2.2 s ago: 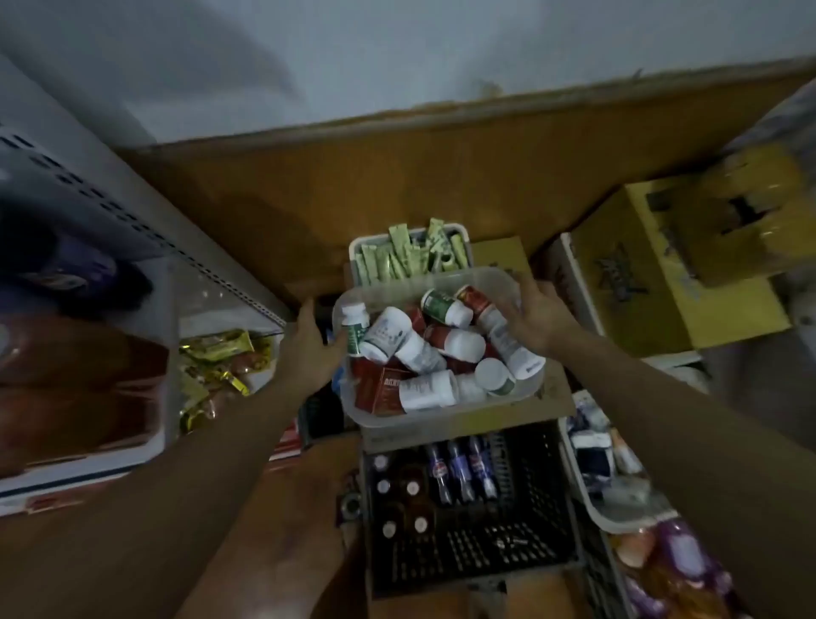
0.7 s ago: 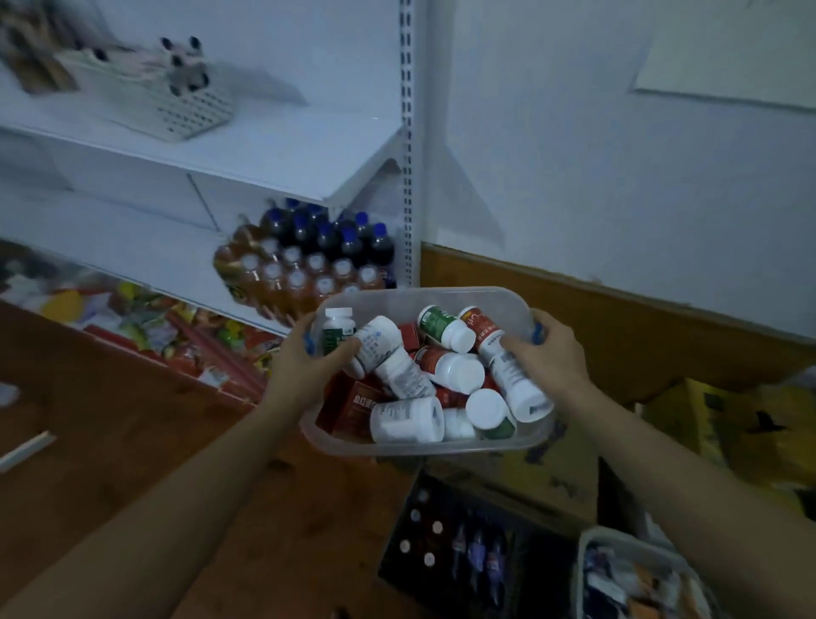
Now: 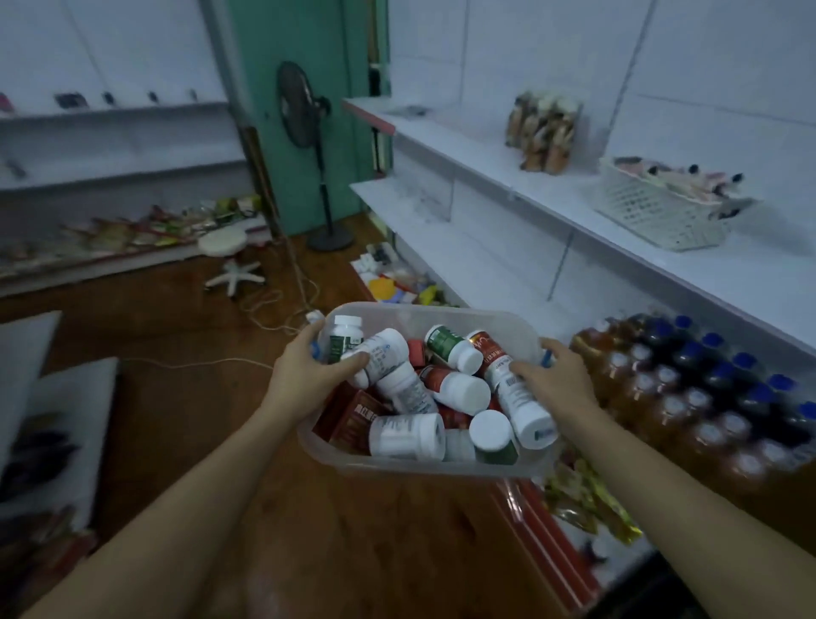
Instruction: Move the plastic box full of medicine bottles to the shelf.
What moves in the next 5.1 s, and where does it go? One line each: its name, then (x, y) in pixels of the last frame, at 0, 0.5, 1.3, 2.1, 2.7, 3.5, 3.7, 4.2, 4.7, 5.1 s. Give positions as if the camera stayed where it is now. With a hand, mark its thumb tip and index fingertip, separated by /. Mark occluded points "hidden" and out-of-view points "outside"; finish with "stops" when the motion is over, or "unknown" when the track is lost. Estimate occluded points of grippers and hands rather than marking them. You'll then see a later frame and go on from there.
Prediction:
clear plastic box of medicine bottles: (427, 391) (293, 279) (127, 187) (76, 132) (14, 116) outside outside outside outside outside
left hand: (370, 354)/(333, 320) (233, 260)/(192, 255) (72, 173)/(33, 174) (12, 123)/outside outside outside outside outside outside outside
right hand: (512, 363)/(526, 343) (338, 240)/(345, 231) (170, 169)/(176, 165) (101, 115)/(103, 112) (42, 103)/(46, 100) outside outside outside outside outside

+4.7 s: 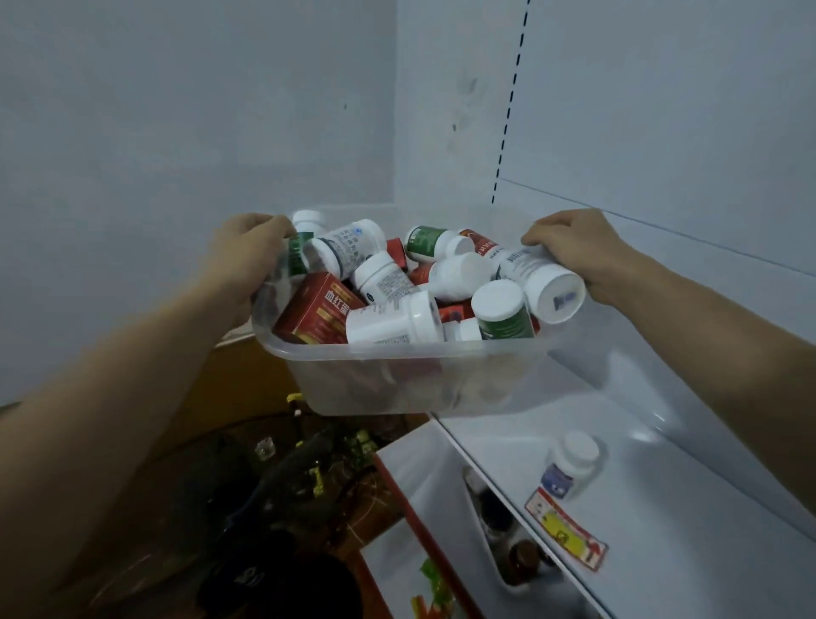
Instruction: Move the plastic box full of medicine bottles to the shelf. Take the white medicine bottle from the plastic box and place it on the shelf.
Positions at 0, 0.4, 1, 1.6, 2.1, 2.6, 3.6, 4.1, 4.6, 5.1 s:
clear plastic box of medicine bottles: (411, 314) (441, 284) (466, 293) (461, 280) stops
white medicine bottle: (543, 285) (543, 285) (543, 285) (543, 285) (552, 295) (579, 272) (461, 227) (416, 225) (422, 223) (462, 214)
white medicine bottle: (345, 248) (345, 248) (345, 248) (345, 248) (345, 248) (345, 248) (443, 241) (481, 238) (480, 209) (533, 229)
left hand: (289, 228)/(293, 230) (380, 213)/(381, 218) (460, 219)/(454, 231) (476, 232)/(488, 221) (498, 283)/(519, 274) (566, 304)/(574, 251) (475, 266)/(450, 244) (438, 258)/(429, 242) (440, 260)/(434, 240) (474, 254)/(474, 229)
right hand: (524, 239)/(526, 236) (553, 263)/(565, 273) (584, 302)/(596, 318) (534, 326)/(563, 283) (532, 321)/(554, 281) (632, 257)/(611, 262) (540, 237)/(538, 227) (474, 251)/(488, 238) (489, 213)/(504, 207) (575, 227)/(584, 229)

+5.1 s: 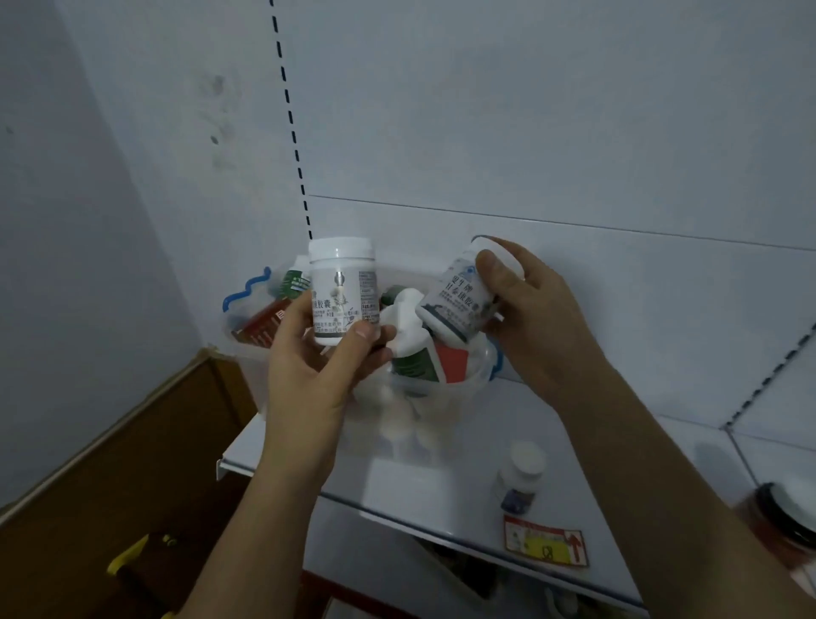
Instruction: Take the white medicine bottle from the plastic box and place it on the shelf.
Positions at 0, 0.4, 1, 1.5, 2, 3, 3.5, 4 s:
white medicine bottle: (344, 290) (501, 333) outside hidden hidden hidden hidden hidden
white medicine bottle: (469, 291) (627, 359) outside hidden hidden hidden hidden hidden
left hand: (367, 328)/(342, 287) (515, 376)/(499, 328) outside unknown
right hand: (480, 257)/(467, 248) (642, 320)/(600, 319) outside unknown

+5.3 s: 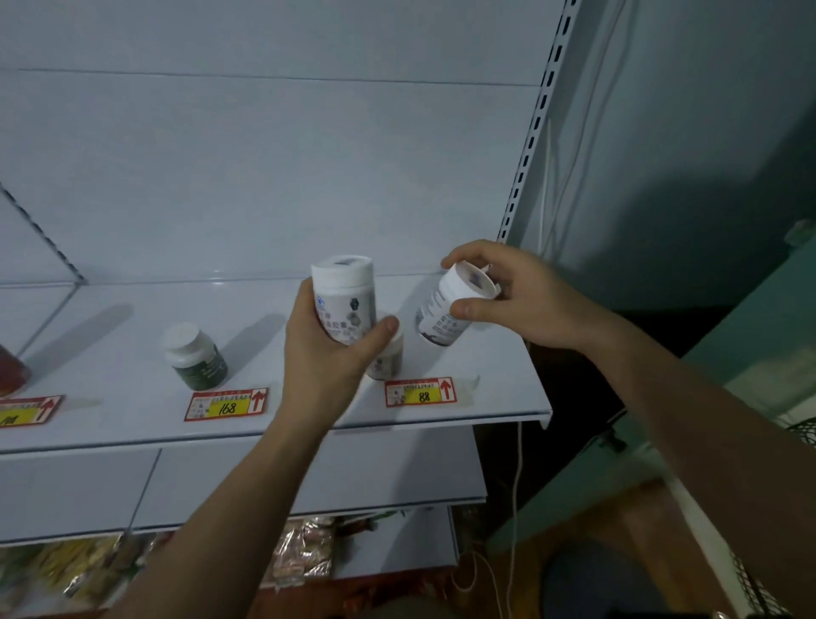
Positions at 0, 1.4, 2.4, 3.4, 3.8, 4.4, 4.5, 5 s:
white medicine bottle: (344, 300) (342, 312) (460, 273) (476, 345) (473, 345) (469, 352) stops
white medicine bottle: (454, 304) (423, 345) (427, 347) stops
left hand: (395, 321)/(353, 290) (360, 313)/(354, 297) (453, 307)/(442, 249) (386, 383)/(384, 319) (386, 382)/(381, 319) (387, 386)/(373, 320) (386, 386)/(373, 321) (375, 384)/(358, 308)
right hand: (452, 308)/(444, 269) (418, 336)/(407, 298) (463, 270)/(449, 234) (470, 350)/(453, 309) (466, 351)/(447, 306) (432, 354)/(414, 316) (431, 354)/(413, 312) (475, 347)/(435, 290)

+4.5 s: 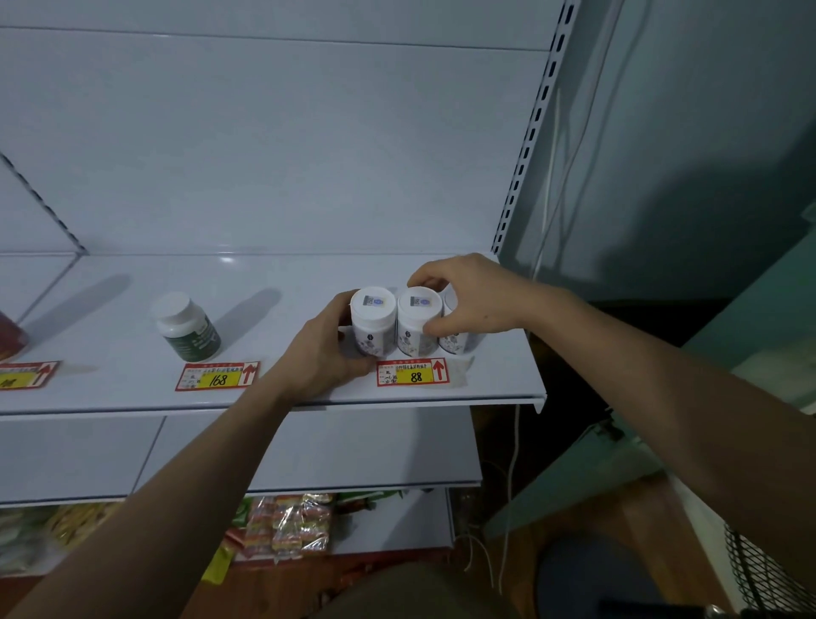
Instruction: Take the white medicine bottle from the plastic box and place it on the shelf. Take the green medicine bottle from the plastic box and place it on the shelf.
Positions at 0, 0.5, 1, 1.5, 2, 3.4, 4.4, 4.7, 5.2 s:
left hand: (379, 361)/(368, 295) (368, 358)/(354, 281) (205, 290)/(187, 219) outside unknown
right hand: (424, 329)/(408, 286) (469, 324)/(432, 264) (329, 272)/(303, 217) outside unknown

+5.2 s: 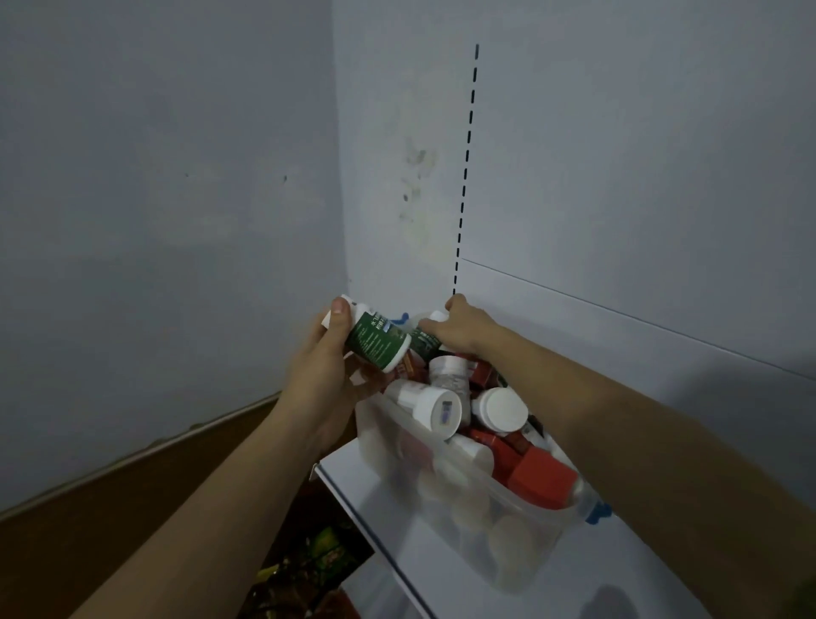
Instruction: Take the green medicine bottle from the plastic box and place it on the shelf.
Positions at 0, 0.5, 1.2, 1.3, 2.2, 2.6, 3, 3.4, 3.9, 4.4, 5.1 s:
green medicine bottle with white cap: (370, 336) (352, 354) (400, 390) (410, 423) outside hidden hidden hidden hidden hidden hidden
green medicine bottle with white cap: (428, 336) (426, 325) (570, 362) (578, 401) hidden hidden hidden hidden hidden hidden hidden
left hand: (343, 302)/(362, 305) (346, 331)/(354, 328) (382, 383)/(403, 359) (391, 409)/(417, 385) outside unknown
right hand: (417, 324)/(449, 309) (405, 330)/(426, 305) (558, 330)/(555, 330) (587, 357)/(569, 360) unknown

